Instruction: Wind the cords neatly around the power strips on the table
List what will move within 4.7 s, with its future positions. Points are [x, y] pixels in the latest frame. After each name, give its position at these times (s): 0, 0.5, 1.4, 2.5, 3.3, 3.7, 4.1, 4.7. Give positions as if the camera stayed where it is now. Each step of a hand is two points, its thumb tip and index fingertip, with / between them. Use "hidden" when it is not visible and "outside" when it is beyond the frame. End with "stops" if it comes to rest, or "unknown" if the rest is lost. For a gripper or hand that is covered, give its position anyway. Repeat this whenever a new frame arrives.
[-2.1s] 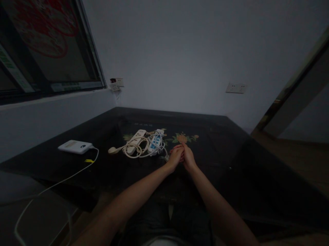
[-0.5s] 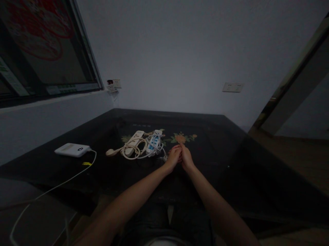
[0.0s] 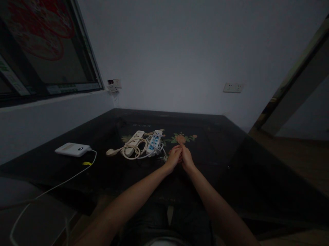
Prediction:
right hand: [180, 142]/[174, 149] [179, 142]/[173, 148] [180, 143]/[174, 149] [180, 142]/[174, 148] [179, 143]/[173, 148] [179, 141]/[173, 147] [184, 140]/[181, 140] [163, 165]/[167, 152]

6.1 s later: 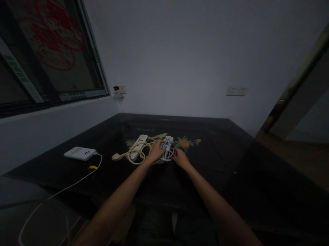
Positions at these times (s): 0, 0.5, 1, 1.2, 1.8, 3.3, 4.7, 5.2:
white power strip with blue sockets and attached cord: [166, 147] [174, 152] [183, 164] [182, 164] [185, 159] [186, 161] [186, 163] [183, 164]
left hand: [164, 150]/[165, 143] [173, 155]/[174, 148] [180, 171]/[186, 162] [180, 171]/[186, 162] [190, 169]/[191, 167] [190, 171]/[192, 170] [183, 157]/[183, 158] [171, 165]/[172, 162]
right hand: [172, 158]/[171, 150] [180, 158]/[178, 151] [193, 172]/[188, 163] [193, 172]/[188, 163] [200, 180]/[199, 174] [198, 172]/[192, 168] [200, 172]/[197, 171] [200, 172]/[197, 171]

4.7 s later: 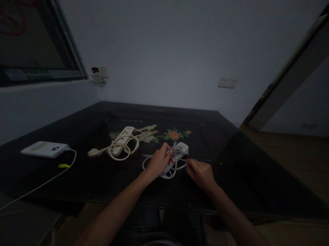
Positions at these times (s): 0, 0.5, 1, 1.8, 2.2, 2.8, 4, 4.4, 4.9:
left hand: [173, 150]/[172, 152] [158, 161]/[159, 156] [152, 168]/[151, 162] [151, 161]/[148, 151] [154, 165]/[146, 158] [167, 175]/[170, 162] [167, 178]/[169, 172] [166, 174]/[172, 164] [171, 177]/[173, 163]
right hand: [189, 165]/[186, 164] [189, 165]/[186, 164] [189, 165]/[185, 163] [179, 187]/[173, 183] [175, 180]/[172, 183] [178, 176]/[173, 174] [200, 216]/[187, 203] [224, 189]/[226, 184] [230, 188]/[229, 186]

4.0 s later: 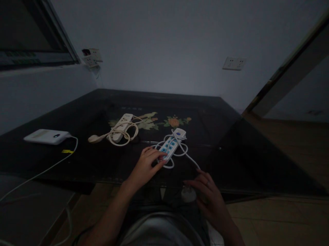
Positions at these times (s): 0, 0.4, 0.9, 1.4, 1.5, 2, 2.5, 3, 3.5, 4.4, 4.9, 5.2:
white power strip with blue sockets and attached cord: [171, 146] [172, 146] [171, 146] [172, 152] [172, 153] [170, 153] [168, 153] [171, 152] [176, 154] [178, 156] stops
left hand: [165, 161]/[168, 156] [165, 158]/[170, 149] [170, 160]/[172, 148] [176, 148]/[180, 141] [185, 149]/[189, 146] [181, 153]/[181, 154] [180, 147]/[179, 147] [177, 138]/[176, 138] [175, 139]/[174, 141] [191, 155]/[189, 150] stops
right hand: [196, 193]/[184, 183] [221, 171]/[223, 166] [226, 170]/[225, 168] [227, 169]/[227, 168] [228, 169]/[227, 167] [227, 170]/[227, 168] [219, 166]/[221, 159] [216, 165]/[216, 160] [205, 162]/[205, 156] [193, 160]/[193, 149] [194, 159]/[194, 151] [194, 156]/[192, 150]

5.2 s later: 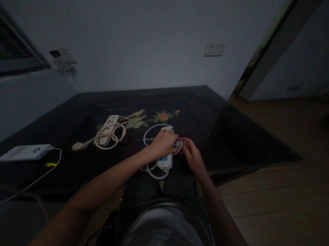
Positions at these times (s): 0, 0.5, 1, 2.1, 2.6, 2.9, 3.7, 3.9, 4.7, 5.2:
white power strip with blue sockets and attached cord: [165, 150] [167, 150] [166, 148] [163, 147] [169, 144] [169, 143] [165, 139] [165, 139] [169, 138] [177, 131]
left hand: [178, 147]/[177, 142] [177, 140]/[176, 134] [116, 101]/[120, 99] [113, 159]/[117, 146] [95, 173]/[109, 164] [98, 178]/[110, 162] unknown
right hand: [181, 146]/[180, 141] [182, 146]/[181, 140] [182, 147]/[179, 142] [160, 154]/[162, 144] [173, 157]/[170, 146] [170, 156]/[173, 144] [156, 149]/[167, 132] [160, 149]/[168, 133] [166, 140]/[172, 127] [176, 132]/[184, 119]

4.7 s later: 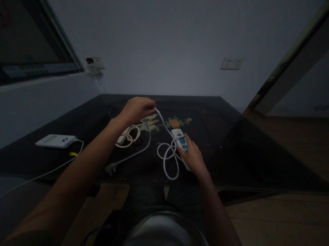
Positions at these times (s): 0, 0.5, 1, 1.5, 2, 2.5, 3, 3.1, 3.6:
white power strip with blue sockets and attached cord: [182, 145] [193, 139] [194, 144] [194, 144] [194, 144] [194, 149] [195, 147] stops
left hand: [155, 110]/[154, 111] [139, 107]/[139, 110] [159, 124]/[158, 124] [164, 129]/[167, 128] [150, 135]/[154, 128] [106, 165]/[105, 157] [127, 160]/[125, 152] [134, 153]/[131, 144] [167, 117]/[166, 105]
right hand: [179, 147]/[185, 134] [191, 140]/[199, 129] [192, 146]/[198, 133] [192, 148]/[199, 137] [191, 148]/[198, 139] [193, 150]/[195, 142] [198, 153]/[194, 150] [195, 154]/[191, 150] [193, 154]/[190, 151]

